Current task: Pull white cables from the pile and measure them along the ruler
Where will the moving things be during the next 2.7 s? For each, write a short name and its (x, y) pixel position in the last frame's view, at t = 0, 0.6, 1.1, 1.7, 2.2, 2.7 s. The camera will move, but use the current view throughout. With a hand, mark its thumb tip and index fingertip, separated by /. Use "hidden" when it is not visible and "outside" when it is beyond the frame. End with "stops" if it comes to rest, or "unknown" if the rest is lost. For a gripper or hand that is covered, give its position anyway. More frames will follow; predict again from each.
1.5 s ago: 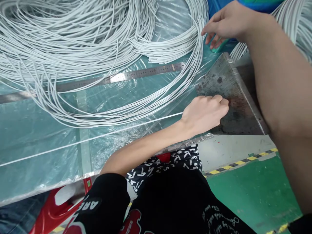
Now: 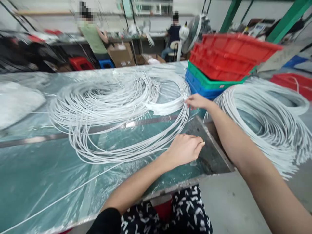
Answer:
single white cable: (100, 175) (119, 150) (106, 147) (89, 161) hidden hidden
left hand: (203, 142)/(200, 148) (182, 93)/(183, 97) (122, 137)/(123, 145) (89, 157)/(84, 164) (171, 130)/(169, 129) (179, 119)/(178, 123)
right hand: (186, 103)/(186, 106) (171, 103)/(168, 103) (190, 90)/(185, 95) (188, 99)/(187, 104) (185, 97)/(184, 102) (187, 90)/(187, 92)

